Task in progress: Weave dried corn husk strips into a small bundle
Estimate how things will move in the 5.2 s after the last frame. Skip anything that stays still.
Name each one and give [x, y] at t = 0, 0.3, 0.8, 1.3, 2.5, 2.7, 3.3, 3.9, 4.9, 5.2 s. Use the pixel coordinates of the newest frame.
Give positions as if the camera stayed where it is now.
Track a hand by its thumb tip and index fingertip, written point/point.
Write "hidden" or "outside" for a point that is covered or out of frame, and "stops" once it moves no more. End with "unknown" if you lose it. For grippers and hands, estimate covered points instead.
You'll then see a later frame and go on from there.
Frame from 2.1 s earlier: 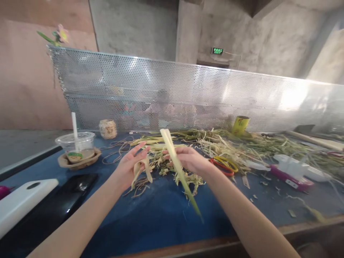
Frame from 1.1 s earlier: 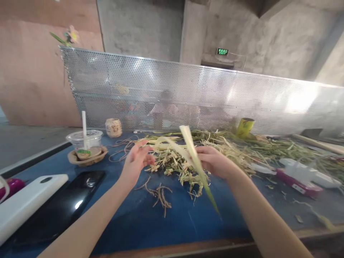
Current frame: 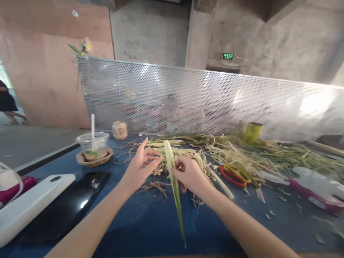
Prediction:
long white-to-green corn husk: [175, 188] [175, 197] [184, 206] [174, 212] [177, 217] [178, 216] [180, 216] [192, 219] [181, 212] [188, 205]
left hand: [161, 162]/[153, 141] [167, 164]/[155, 145] [178, 174]/[165, 151] [176, 170]/[158, 144] [173, 173]/[164, 143] [175, 173]/[158, 141] [175, 173]/[159, 142] [173, 180]/[182, 154] [174, 173]/[156, 142] [178, 179]/[156, 145]
right hand: [173, 172]/[178, 171] [173, 179]/[179, 182] [178, 163]/[180, 170] [177, 171]/[178, 180] [177, 177]/[181, 185] [178, 177]/[185, 184] [179, 177]/[187, 183] [179, 178]/[188, 185] [178, 165]/[184, 177] [182, 159]/[186, 170]

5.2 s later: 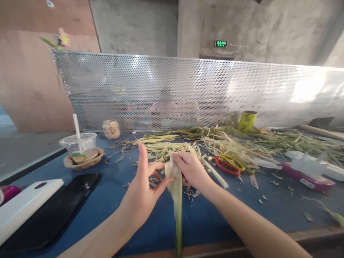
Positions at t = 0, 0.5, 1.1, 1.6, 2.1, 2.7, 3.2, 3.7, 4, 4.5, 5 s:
long white-to-green corn husk: [177, 201] [170, 196] [205, 191] [186, 201] [184, 193] [200, 200] [189, 208] [191, 208] [184, 201] [186, 191] [224, 148]
short translucent husk strip: [170, 170] [171, 185] [143, 198] [160, 191] [226, 90] hidden hidden hidden hidden hidden hidden
thin whitish husk strip: hidden hidden hidden hidden hidden hidden hidden hidden [175, 166] [192, 203] [188, 201]
left hand: [167, 175]/[137, 142] [165, 175]/[135, 140] [147, 172]/[132, 146] [171, 166]/[158, 145] [211, 106]/[214, 85] [179, 164]/[178, 140] [168, 171]/[168, 141] [171, 167]/[161, 136] [174, 169]/[153, 135] [179, 201]/[192, 186] unknown
right hand: [172, 154]/[176, 165] [175, 151]/[179, 163] [191, 137]/[191, 143] [176, 153]/[179, 157] [181, 152]/[184, 155] [177, 163]/[179, 173] [175, 171]/[184, 177] [172, 163]/[182, 172] [175, 157]/[182, 165] [183, 147]/[190, 159] [232, 123]/[234, 131]

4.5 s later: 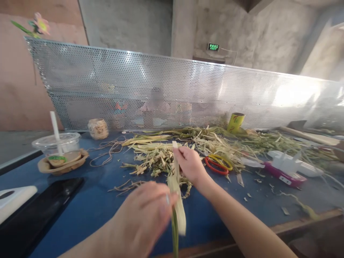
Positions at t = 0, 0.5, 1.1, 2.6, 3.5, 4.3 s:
long white-to-green corn husk: [175, 193] [214, 148] [178, 197] [159, 217] [162, 221] [162, 221]
thin whitish husk strip: [179, 208] [176, 205] [174, 202] hidden hidden hidden
light green corn husk with curled tip: hidden hidden hidden [148, 138] [140, 127] [153, 181]
right hand: [173, 148]/[180, 161] [222, 125]/[223, 132] [157, 170]/[166, 164] [158, 143]/[159, 143] [155, 125]/[160, 132] [136, 159]/[147, 163]

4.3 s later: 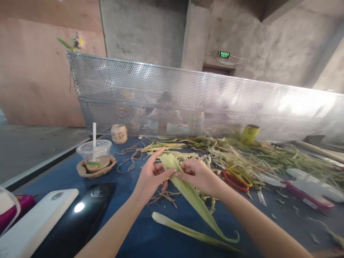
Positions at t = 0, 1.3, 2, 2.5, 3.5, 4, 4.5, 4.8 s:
light green corn husk with curled tip: [192, 196] [188, 194] [195, 202] [196, 211] [202, 182] [269, 155] [219, 165] [216, 168]
broad light green husk strip: hidden hidden hidden hidden [188, 187] [170, 144] [174, 146] [175, 146]
left hand: [176, 167]/[162, 147] [176, 167]/[172, 150] [179, 171]/[173, 151] [181, 172]/[171, 150] [176, 170]/[166, 145] [151, 139]/[149, 133] unknown

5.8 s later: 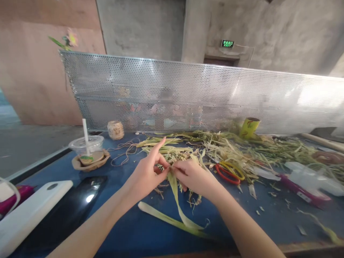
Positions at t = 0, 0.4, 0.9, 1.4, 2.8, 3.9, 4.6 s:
light green corn husk with curled tip: [176, 197] [175, 197] [189, 199] [179, 194] [164, 190] [164, 192] [167, 175]
left hand: [167, 168]/[165, 138] [167, 168]/[156, 137] [166, 164]/[154, 137] [170, 165]/[156, 140] [169, 167]/[147, 142] [168, 162]/[146, 139] [170, 164]/[157, 146]
right hand: [177, 171]/[181, 180] [173, 170]/[178, 177] [172, 161]/[177, 170] [172, 162]/[175, 170] [170, 166]/[170, 169] [170, 165]/[173, 171] [174, 156]/[179, 154]

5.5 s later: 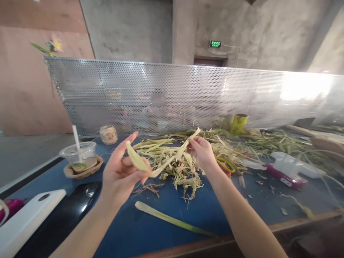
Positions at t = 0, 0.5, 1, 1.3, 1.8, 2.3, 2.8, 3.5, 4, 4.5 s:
light green corn husk with curled tip: [182, 150] [197, 152] [178, 175] [176, 189] [174, 200] [182, 187] [197, 172] [247, 142] [230, 148] [223, 161]
narrow tapered green husk strip: [139, 161] [159, 186] [156, 198] [156, 196] [155, 197] [154, 197] [157, 198] [168, 188] [154, 202] [160, 194]
thin husk sliver: hidden hidden hidden hidden hidden hidden [190, 208] [187, 171] [202, 145] hidden
left hand: [149, 168]/[135, 133] [160, 174]/[155, 161] [155, 165]/[145, 143] [161, 158]/[149, 138] [158, 163]/[144, 141] [159, 164]/[153, 148] [183, 225]/[180, 167] [191, 138]/[194, 124] [211, 136]/[211, 132] [177, 146]/[174, 135]
right hand: [187, 137]/[191, 142] [198, 133]/[200, 135] [170, 163]/[170, 163] [165, 171]/[168, 173] [161, 167]/[166, 173] [163, 160]/[165, 169] [196, 135]/[195, 141] [255, 127]/[248, 133] [229, 136]/[225, 134] [219, 134]/[219, 137]

